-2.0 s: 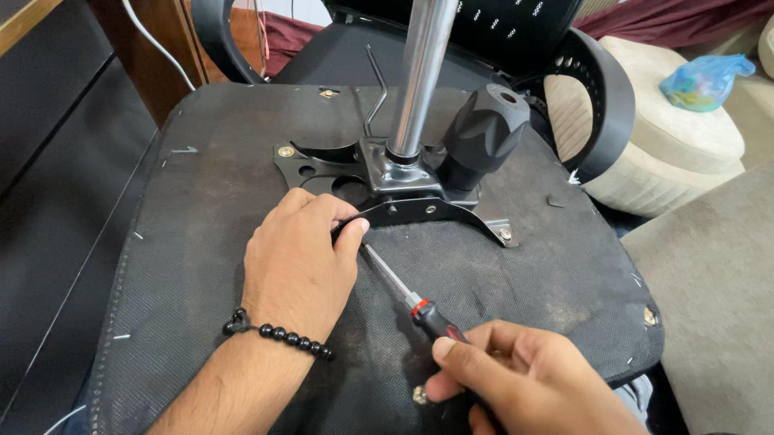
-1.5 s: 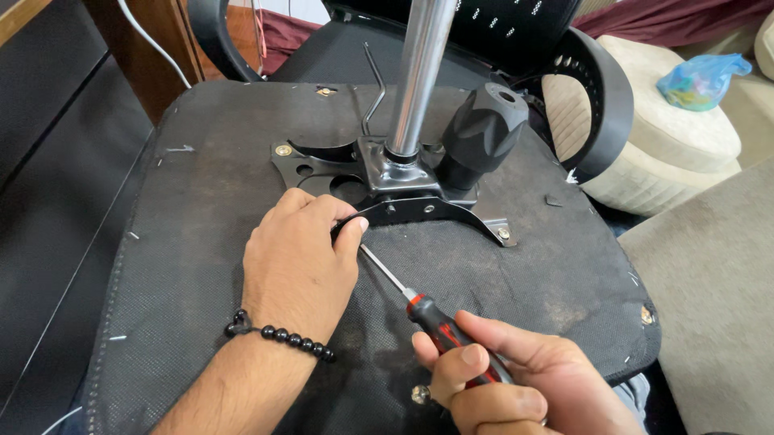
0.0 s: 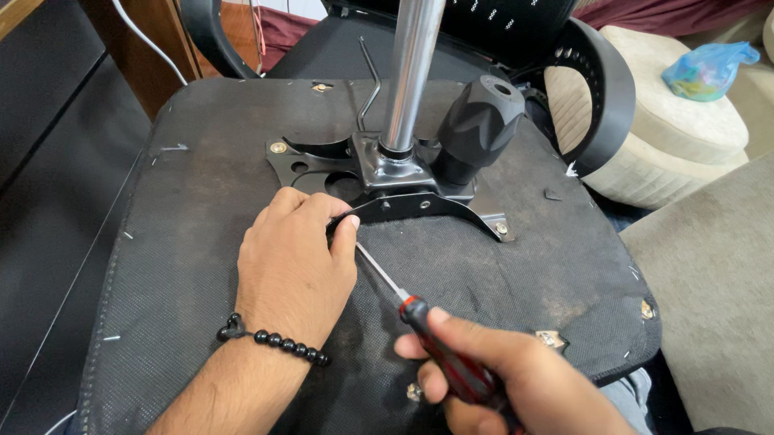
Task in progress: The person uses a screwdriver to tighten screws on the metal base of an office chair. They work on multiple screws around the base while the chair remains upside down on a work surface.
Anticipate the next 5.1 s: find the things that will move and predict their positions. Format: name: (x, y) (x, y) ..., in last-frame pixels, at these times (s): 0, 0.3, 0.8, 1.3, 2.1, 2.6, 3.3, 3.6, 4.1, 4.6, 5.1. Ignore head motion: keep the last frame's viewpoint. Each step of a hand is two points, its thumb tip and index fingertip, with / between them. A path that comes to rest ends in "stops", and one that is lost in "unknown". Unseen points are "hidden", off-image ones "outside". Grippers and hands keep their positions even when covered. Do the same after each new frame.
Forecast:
red and black screwdriver: (421, 318) (430, 308) (423, 316) (412, 319) (438, 309) (428, 307) (434, 295) (440, 284) (439, 308) (434, 305) (429, 311)
left hand: (351, 223)/(345, 218) (353, 218)/(345, 216) (353, 221)/(345, 218) (353, 226)/(343, 218) (351, 224)/(340, 221) (348, 225)/(342, 222) (346, 226)/(345, 217) (342, 235)/(345, 212) (340, 240)/(340, 225) (348, 234)/(344, 229) (347, 239)/(339, 240)
right hand: (443, 319)/(406, 361) (463, 304)/(430, 331) (436, 308)/(418, 342) (413, 327)/(410, 354) (487, 307)/(440, 337) (455, 311)/(433, 348) (435, 325)/(455, 316) (455, 315)/(449, 279) (448, 278)/(433, 315) (460, 299)/(422, 328) (443, 335)/(451, 341)

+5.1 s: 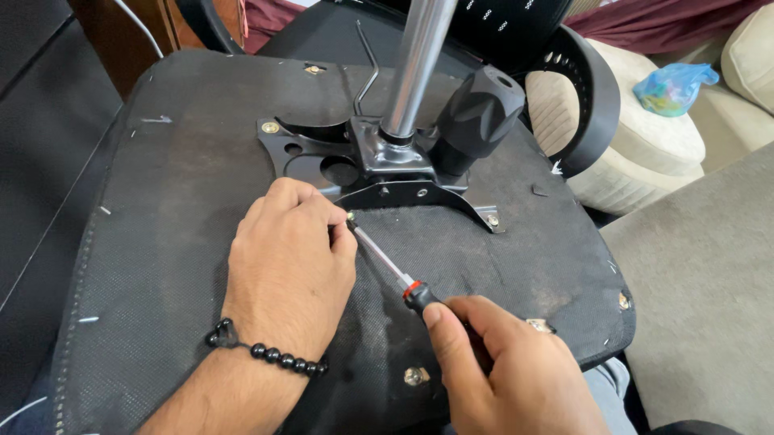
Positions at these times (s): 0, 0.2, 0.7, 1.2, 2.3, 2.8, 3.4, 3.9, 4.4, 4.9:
red and black screwdriver: (422, 300) (430, 300) (437, 287) (416, 308) (423, 313) (420, 316) (413, 300) (411, 299) (418, 295) (422, 326)
left hand: (344, 223)/(335, 225) (342, 218)/(338, 222) (342, 222)/(341, 209) (344, 227)/(347, 212) (344, 228)/(348, 215) (342, 226)/(343, 212) (341, 229)/(346, 209) (342, 228)/(341, 213) (352, 228)/(351, 210) (351, 224)/(352, 209)
right hand: (437, 323)/(443, 329) (428, 331)/(449, 305) (469, 289)/(433, 306) (401, 323)/(431, 321) (412, 299)/(406, 347) (406, 298)/(411, 339) (411, 308)/(419, 334) (404, 309)/(421, 325) (407, 307)/(430, 327) (408, 304)/(402, 350)

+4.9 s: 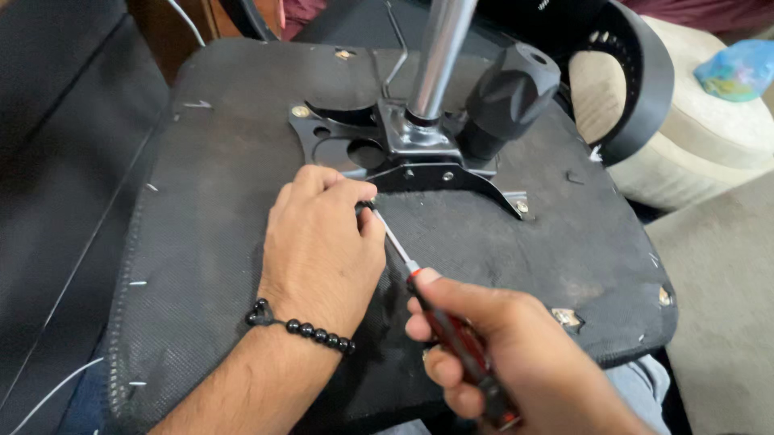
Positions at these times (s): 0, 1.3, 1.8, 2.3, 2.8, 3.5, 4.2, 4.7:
red and black screwdriver: (435, 314) (462, 295) (444, 272) (476, 266) (451, 274) (461, 287) (445, 279) (442, 280)
left hand: (369, 209)/(370, 195) (374, 213)/(363, 200) (374, 214)/(360, 193) (375, 217)/(363, 197) (376, 216)/(364, 198) (377, 218)/(372, 194) (379, 226)/(367, 198) (367, 218)/(360, 189)
right hand: (422, 291)/(414, 337) (481, 268)/(437, 308) (439, 288)/(464, 296) (511, 246)/(465, 281) (453, 288)/(466, 320) (492, 240)/(457, 268) (446, 311)/(472, 313) (469, 263)/(443, 305)

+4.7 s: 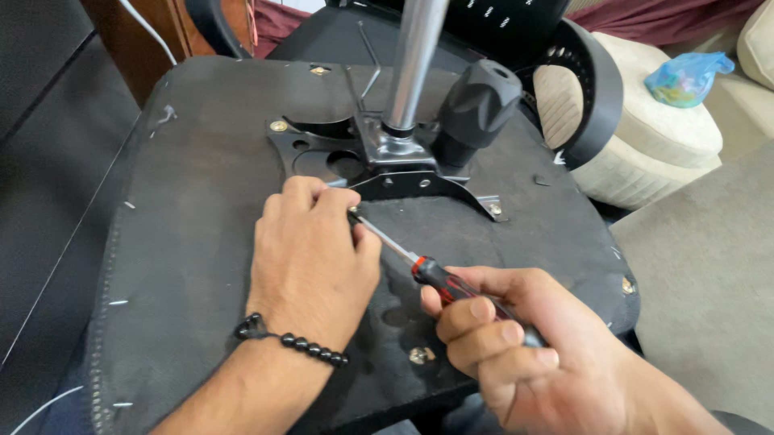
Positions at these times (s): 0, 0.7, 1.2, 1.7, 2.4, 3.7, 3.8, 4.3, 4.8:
red and black screwdriver: (439, 279) (442, 282) (433, 294) stops
right hand: (462, 261)/(441, 302) (456, 262)/(430, 298) (422, 279)/(427, 326) (435, 279)/(422, 325) (440, 278)/(423, 321) (440, 267)/(424, 325) stops

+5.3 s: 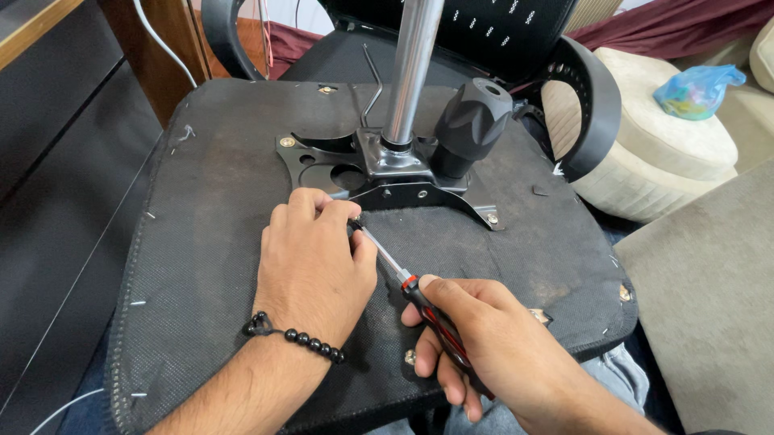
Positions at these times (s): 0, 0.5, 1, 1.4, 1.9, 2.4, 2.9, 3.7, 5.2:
red and black screwdriver: (423, 301) (424, 300) (419, 319) (423, 313) (434, 295) (432, 302) (447, 313) (439, 302) (440, 289)
left hand: (359, 235)/(352, 210) (359, 234)/(351, 211) (358, 230)/(346, 218) (360, 230)/(351, 215) (361, 232)/(355, 211) (363, 232)/(356, 214) (366, 237)/(358, 222) (362, 219)/(352, 211) unknown
right hand: (425, 277)/(414, 328) (423, 277)/(412, 328) (402, 295)/(415, 336) (405, 285)/(412, 323) (430, 268)/(420, 304) (416, 268)/(424, 322) (430, 274)/(436, 332) (420, 271)/(433, 321) (431, 268)/(437, 314)

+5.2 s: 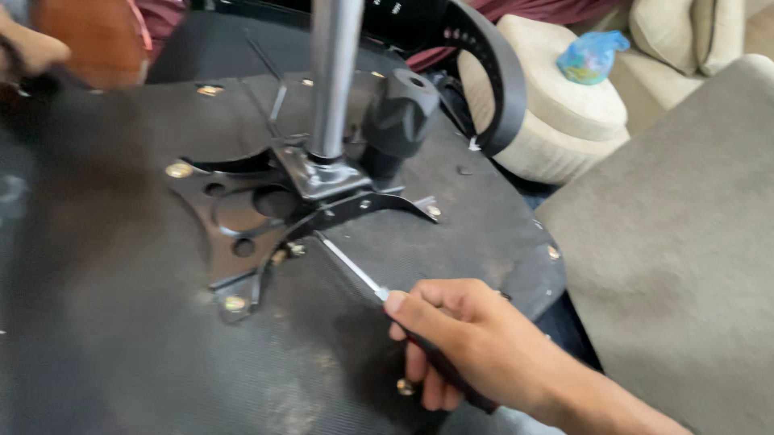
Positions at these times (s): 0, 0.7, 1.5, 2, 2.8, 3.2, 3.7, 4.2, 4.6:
red and black screwdriver: (402, 317) (405, 312) (529, 205) (557, 236) (558, 254) (569, 258) (562, 253) (561, 245) (524, 237)
black office chair with metal base: hidden (331, 238) (328, 231) (325, 227) (311, 233) (322, 245) (310, 240) (308, 241) (313, 236)
right hand: (389, 296)/(401, 344) (384, 316)/(410, 352) (503, 203)/(504, 186) (523, 233)/(518, 207) (529, 246)/(531, 218) (530, 244)/(526, 216) (525, 242)/(521, 211) (521, 235)/(518, 206) (486, 246)/(488, 205)

